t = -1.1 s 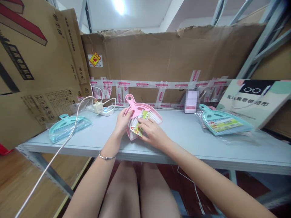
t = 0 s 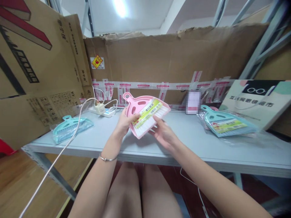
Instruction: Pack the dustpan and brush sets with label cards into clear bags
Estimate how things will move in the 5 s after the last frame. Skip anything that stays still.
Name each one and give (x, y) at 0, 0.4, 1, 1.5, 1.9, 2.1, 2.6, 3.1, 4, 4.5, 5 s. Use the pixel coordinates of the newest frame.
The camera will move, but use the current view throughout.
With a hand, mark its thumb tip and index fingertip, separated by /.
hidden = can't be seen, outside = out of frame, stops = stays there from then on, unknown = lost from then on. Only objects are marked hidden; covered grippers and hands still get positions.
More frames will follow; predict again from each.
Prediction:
pink dustpan: (145, 114) (150, 118) (151, 123) (151, 124) (160, 133) (161, 148) (164, 148) (161, 142) (156, 138) (152, 135) (147, 135)
pink brush with white bristles: (142, 112) (148, 116) (149, 120) (149, 121) (159, 130) (159, 144) (162, 143) (159, 137) (154, 133) (150, 131) (146, 130)
yellow-green label card: (147, 113) (152, 119) (154, 123) (154, 124) (166, 134) (167, 150) (167, 147) (163, 143) (158, 141) (153, 137) (147, 138)
clear plastic bag: hidden hidden (87, 107) (85, 89) (129, 114) (143, 119) (137, 121) (152, 125) (149, 130) (146, 129) (144, 131)
left hand: (142, 115)/(137, 108) (92, 94)/(93, 92) (89, 113)/(93, 112) (74, 85)/(69, 86) (120, 112)/(127, 111) (128, 117)/(134, 117) (132, 129)/(139, 124) (143, 142)/(150, 136) (137, 130)/(135, 131) (143, 140)/(137, 130) (138, 138)/(133, 128)
right hand: (154, 116)/(155, 114) (152, 121)/(154, 116) (154, 124)/(155, 119) (154, 125)/(156, 119) (166, 136)/(165, 130) (170, 148)/(167, 142) (166, 148)/(168, 141) (162, 144)/(165, 138) (157, 142)/(160, 136) (155, 139)/(157, 133) (160, 131)/(163, 126)

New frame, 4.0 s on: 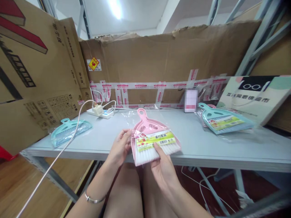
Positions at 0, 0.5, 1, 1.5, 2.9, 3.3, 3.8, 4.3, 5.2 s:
pink dustpan: (153, 138) (149, 136) (144, 135) (142, 133) (147, 129) (146, 126) (145, 118) (147, 114) (141, 127)
pink brush with white bristles: (151, 133) (147, 131) (143, 131) (141, 129) (146, 127) (145, 124) (145, 115) (146, 112) (140, 124)
yellow-green label card: (155, 140) (149, 137) (144, 138) (141, 134) (146, 129) (145, 127) (143, 124) (146, 121) (141, 132)
clear plastic bag: (145, 130) (143, 130) (141, 131) (140, 131) (146, 130) (146, 129) (144, 121) (146, 116) (142, 128)
left hand: (134, 131)/(132, 132) (140, 141)/(134, 131) (135, 139)/(130, 129) (133, 134)/(128, 129) (138, 148)/(134, 124) (135, 134)/(135, 134) (131, 131)/(129, 131) (135, 127)/(136, 125) (134, 125)/(132, 129)
right hand: (154, 141)/(157, 135) (152, 139)/(154, 133) (157, 131)/(160, 126) (154, 138)/(149, 131) (160, 134)/(160, 135) (160, 133)/(159, 131) (160, 129)/(161, 133) (159, 123)/(161, 115) (157, 124)/(156, 118)

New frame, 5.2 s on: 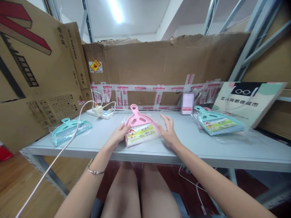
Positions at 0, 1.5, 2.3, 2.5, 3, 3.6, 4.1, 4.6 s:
pink dustpan: (140, 127) (146, 114) (138, 112) (141, 115) (147, 115) (146, 112) (134, 111) (134, 112)
pink brush with white bristles: (139, 124) (145, 110) (139, 107) (142, 110) (147, 111) (145, 107) (135, 104) (135, 104)
yellow-green label card: (140, 132) (151, 114) (146, 110) (150, 116) (156, 116) (155, 116) (166, 110) (166, 110)
clear plastic bag: (141, 128) (144, 114) (136, 113) (134, 114) (80, 80) (89, 102) stops
left hand: (134, 125)/(131, 129) (129, 96)/(137, 105) (130, 105)/(132, 108) (132, 107)/(133, 110) (81, 92)/(77, 87) (140, 106)/(140, 103) (128, 102)/(129, 99) (132, 104)/(133, 101)
right hand: (156, 125)/(154, 119) (154, 109)/(151, 110) (150, 114)/(152, 115) (150, 116)/(150, 114) (155, 115)/(157, 113) (154, 115)/(153, 112) (168, 109)/(172, 106) (135, 110)/(138, 110)

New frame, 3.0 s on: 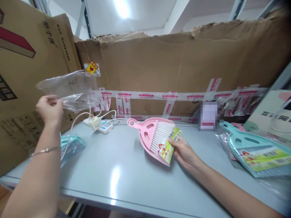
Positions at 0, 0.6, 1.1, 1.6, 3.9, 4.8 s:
pink dustpan: (155, 138) (154, 137) (137, 137) (137, 147) (125, 133) (125, 133)
pink brush with white bristles: (155, 135) (154, 134) (139, 135) (139, 145) (155, 140) (155, 140)
yellow-green label card: (170, 145) (169, 146) (185, 140) stops
clear plastic bag: (69, 90) (77, 125) stops
teal dustpan: (259, 154) (259, 154) (259, 154) (259, 154) (185, 119) (148, 126)
teal brush with blue bristles: (255, 149) (255, 149) (255, 149) (255, 149) (184, 117) (147, 123)
yellow-green label card: (266, 160) (266, 160) (266, 160) (266, 160) (189, 123) (155, 141)
clear plastic bag: (261, 159) (261, 159) (261, 159) (261, 159) (188, 127) (147, 126)
left hand: (69, 105)/(65, 99) (146, 130)/(146, 123) (129, 124)/(131, 118) (134, 134)/(135, 125) (149, 132)/(148, 127) (131, 122)/(134, 133)
right hand: (166, 139)/(169, 134) (166, 140)/(163, 133) (183, 128)/(189, 122) (138, 139)/(143, 140) (207, 111)/(211, 116) (157, 136)/(159, 135)

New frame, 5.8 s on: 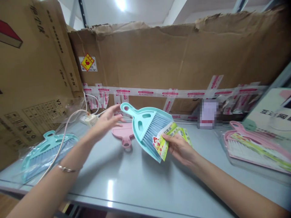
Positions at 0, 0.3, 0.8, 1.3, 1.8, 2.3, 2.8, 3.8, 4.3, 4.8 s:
teal dustpan: (150, 128) (145, 130) (147, 137) (142, 140) (118, 126) (127, 129) (130, 137) stops
teal brush with blue bristles: (150, 126) (146, 128) (151, 136) (144, 128) (152, 131) (154, 136) stops
yellow-green label card: (165, 140) (178, 142) (191, 141) stops
pink dustpan: (257, 146) (257, 146) (257, 146) (257, 146) (257, 146) (257, 146) (255, 143) (141, 124) (145, 132) (148, 132)
pink brush with white bristles: (252, 144) (252, 144) (252, 144) (252, 144) (252, 144) (252, 144) (252, 140) (142, 121) (147, 129) (153, 130)
folded yellow-green label card: (263, 150) (263, 150) (263, 150) (263, 150) (263, 150) (263, 150) (260, 144) (144, 122) (150, 129) (154, 124)
clear plastic bag: (257, 151) (257, 151) (257, 151) (257, 151) (257, 151) (257, 151) (256, 148) (143, 128) (127, 110) (71, 105)
left hand: (123, 114)/(122, 107) (130, 117)/(131, 109) (137, 128)/(139, 118) (134, 122)/(128, 112) (129, 128)/(123, 129) (124, 137)/(131, 135) (128, 129)/(132, 128) (123, 118)/(125, 121) (101, 102)/(108, 111) (76, 103)/(62, 96)
right hand: (161, 134)/(160, 132) (172, 138)/(170, 137) (155, 136)/(155, 127) (145, 127)/(147, 126) (160, 131)/(154, 133) (189, 132)/(182, 128) (289, 146)/outside (155, 129)/(156, 131) (160, 131)/(162, 129) (163, 128)/(163, 126)

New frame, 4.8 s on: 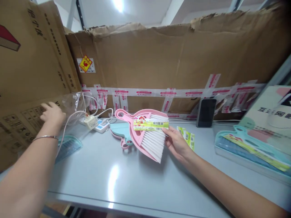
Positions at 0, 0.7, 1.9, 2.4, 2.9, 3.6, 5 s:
pink dustpan: (145, 132) (130, 138) (128, 129) stops
pink brush with white bristles: (145, 130) (132, 136) (152, 132) (156, 132) stops
folded yellow-green label card: (151, 124) (183, 137) (186, 141) stops
teal dustpan and brush set: (252, 149) (252, 149) (252, 149) (245, 148) (220, 141) (134, 118) (156, 134)
yellow-green label card: (256, 151) (256, 151) (256, 151) (240, 142) (213, 135) (139, 117) (163, 139)
clear plastic bag: (252, 156) (252, 156) (252, 156) (245, 154) (217, 148) (138, 129) (74, 103)
left hand: (74, 104)/(61, 97) (119, 119)/(120, 115) (121, 131)/(123, 134) (117, 131)/(126, 126) (121, 126)/(126, 123) (124, 116)/(124, 122) (76, 102)/(64, 98)
right hand: (161, 128)/(161, 125) (191, 131)/(192, 128) (157, 132)/(156, 135) (231, 130)/(228, 128) unknown

